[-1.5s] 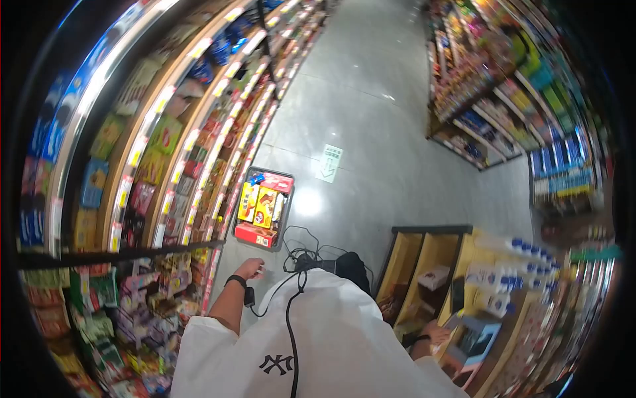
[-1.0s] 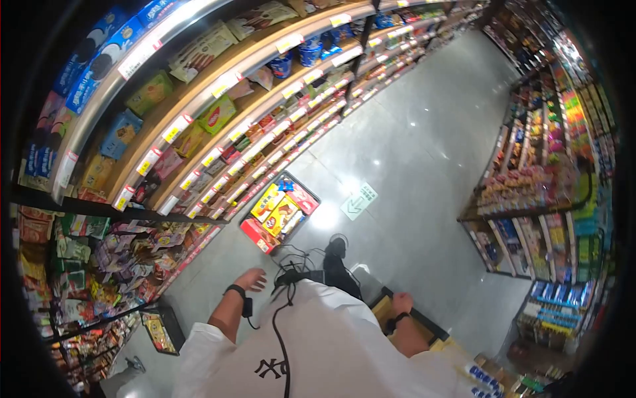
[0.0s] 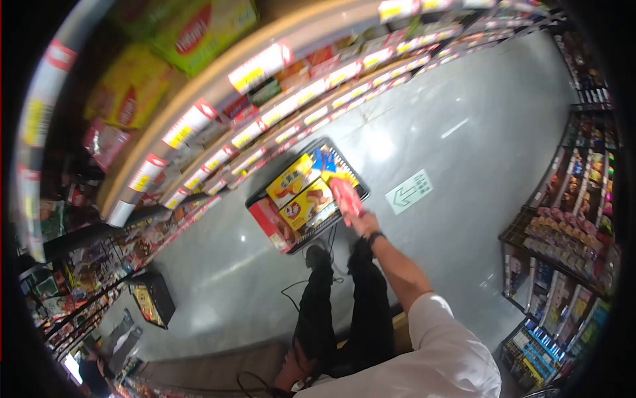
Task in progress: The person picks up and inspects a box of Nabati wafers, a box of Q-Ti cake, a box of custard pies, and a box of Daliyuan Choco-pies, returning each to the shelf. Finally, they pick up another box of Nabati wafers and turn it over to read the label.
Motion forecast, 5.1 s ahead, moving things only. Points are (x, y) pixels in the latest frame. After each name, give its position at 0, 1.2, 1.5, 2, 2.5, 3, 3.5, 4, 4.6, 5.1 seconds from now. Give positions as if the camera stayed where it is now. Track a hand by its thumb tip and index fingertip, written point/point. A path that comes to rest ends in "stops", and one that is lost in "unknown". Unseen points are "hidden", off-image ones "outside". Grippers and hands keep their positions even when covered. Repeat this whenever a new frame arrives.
pink Nabati wafer box: (345, 197) (492, 378) (534, 357) (566, 314) (599, 244) (612, 181) (612, 207) (599, 284) (578, 321) (574, 332)
left hand: (316, 360)/(295, 340) outside/(506, 365) (527, 380)/(538, 357) (577, 326)/(571, 312) unknown
right hand: (344, 214)/(359, 218) outside/(521, 380) (550, 374)/(541, 367) (586, 320)/(575, 316) unknown

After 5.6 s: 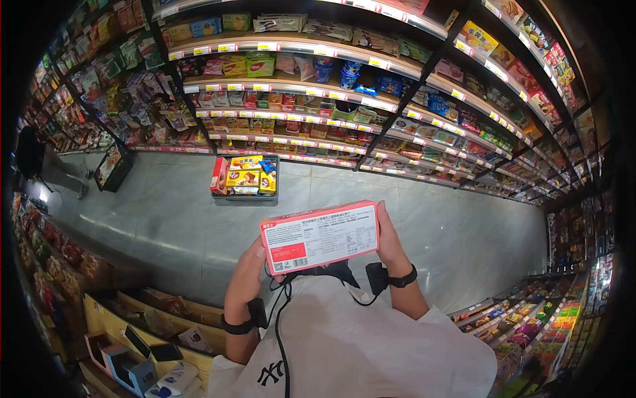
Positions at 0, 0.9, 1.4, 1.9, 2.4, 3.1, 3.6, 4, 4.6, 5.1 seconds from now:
pink Nabati wafer box: (320, 238) (328, 231) (335, 227) (330, 232) (326, 228) (326, 237) (326, 238) (325, 238) (325, 236) (341, 220)
left hand: (263, 245)/(281, 231) (285, 265)/(278, 231) (306, 277)/(288, 237) (306, 279)/(299, 230) (288, 255)/(275, 217) (306, 263)/(253, 209) (306, 263)/(255, 210) (306, 269)/(257, 212) (306, 267)/(260, 209) (323, 251)/(287, 189)
right hand: (382, 200)/(349, 206) (393, 208)/(364, 182) (364, 219)/(354, 196) (361, 234)/(349, 192) (380, 256)/(366, 194) (380, 235)/(361, 196) (380, 232)/(362, 200) (378, 228)/(359, 201) (376, 225)/(358, 201) (383, 211)/(369, 194)

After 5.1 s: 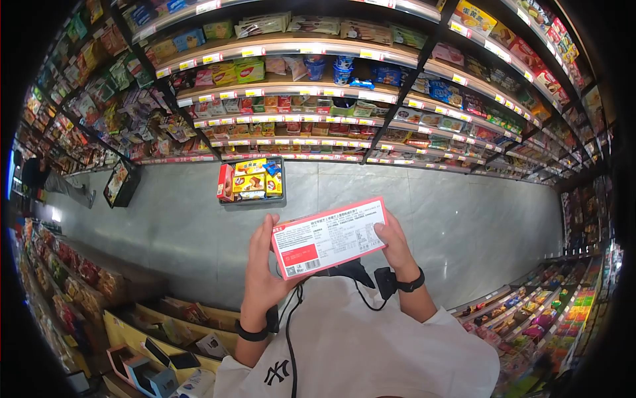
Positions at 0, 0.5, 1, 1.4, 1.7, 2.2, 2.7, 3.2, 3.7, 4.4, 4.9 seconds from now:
pink Nabati wafer box: (330, 238) (385, 194) (423, 149) (390, 132) (385, 70) (362, 11) outside outside outside outside outside
left hand: (313, 270)/(268, 215) (381, 216)/(355, 155) (432, 166)/(409, 107) (436, 145)/(403, 82) (387, 78)/(379, 38) (356, 19)/outside outside outside outside (309, 48)/(303, 38) (230, 118)/(223, 111)
right hand: (376, 224)/(362, 205) (421, 187)/(410, 174) (450, 143)/(438, 135) (419, 120)/(403, 116) (416, 48)/(392, 40) (396, 6)/(387, 3) outside outside outside outside outside

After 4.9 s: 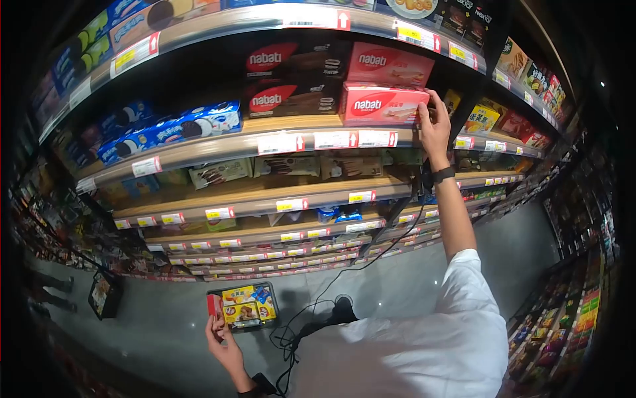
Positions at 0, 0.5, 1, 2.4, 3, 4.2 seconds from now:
left hand: (223, 328)/(211, 317) (220, 322)/(210, 311) (243, 295)/(235, 280) (269, 287)/(266, 277) (234, 355)/(230, 350) (268, 344)/(267, 344)
right hand: (421, 104)/(425, 90) (426, 102)/(432, 93) (421, 103)/(427, 93) (427, 113)/(437, 100) (244, 236)/(243, 236) (249, 315)/(257, 314)

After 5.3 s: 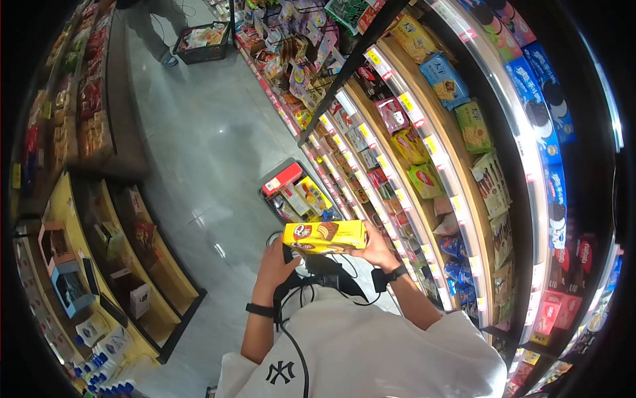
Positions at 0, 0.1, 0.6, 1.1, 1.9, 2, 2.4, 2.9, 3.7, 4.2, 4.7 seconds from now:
yellow Q-Ti cake box: (325, 236) (329, 249) (344, 285) (420, 330) (326, 384) (315, 391) outside outside outside outside outside
left hand: (298, 260)/(280, 233) (307, 269)/(289, 237) (297, 284)/(295, 253) (378, 321)/(375, 302) (265, 369)/(266, 342) (255, 376)/(259, 355) outside outside outside outside outside
right hand: (346, 251)/(354, 226) (350, 265)/(357, 240) (361, 307)/(367, 277) (433, 329)/(437, 307) (379, 379)/(383, 369) (366, 384)/(373, 374) outside outside outside outside outside

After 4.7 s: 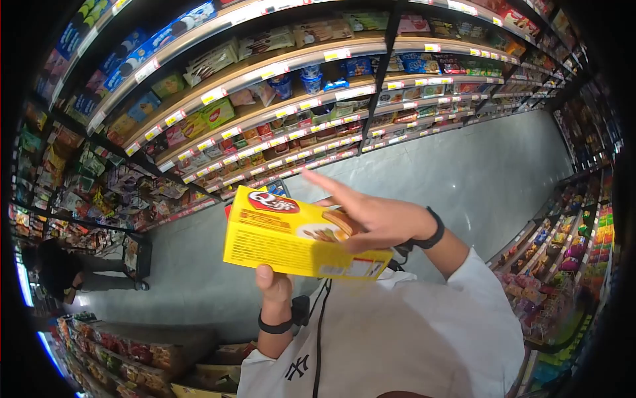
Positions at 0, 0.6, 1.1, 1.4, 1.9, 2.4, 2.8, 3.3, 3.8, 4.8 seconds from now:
yellow Q-Ti cake box: (306, 237) (302, 219) (383, 198) (440, 194) (466, 219) (462, 231) (468, 216) (435, 217) (354, 220) (443, 160)
left hand: (258, 267)/(265, 222) (256, 257)/(266, 218) (321, 247)/(304, 210) (406, 220)/(378, 196) (471, 242)/(462, 213) (473, 255)/(472, 227) (442, 243)/(438, 216) (416, 246)/(402, 216) (331, 256)/(294, 228) (413, 148)/(413, 132)
right hand: (338, 262)/(311, 174) (382, 204)/(356, 166) (448, 175)/(419, 170) (485, 178)/(462, 187) (492, 187)/(471, 197) (482, 195)/(463, 201) (500, 199)/(488, 190) (470, 200)/(456, 193) (404, 190)/(391, 188) (480, 155)/(476, 148)

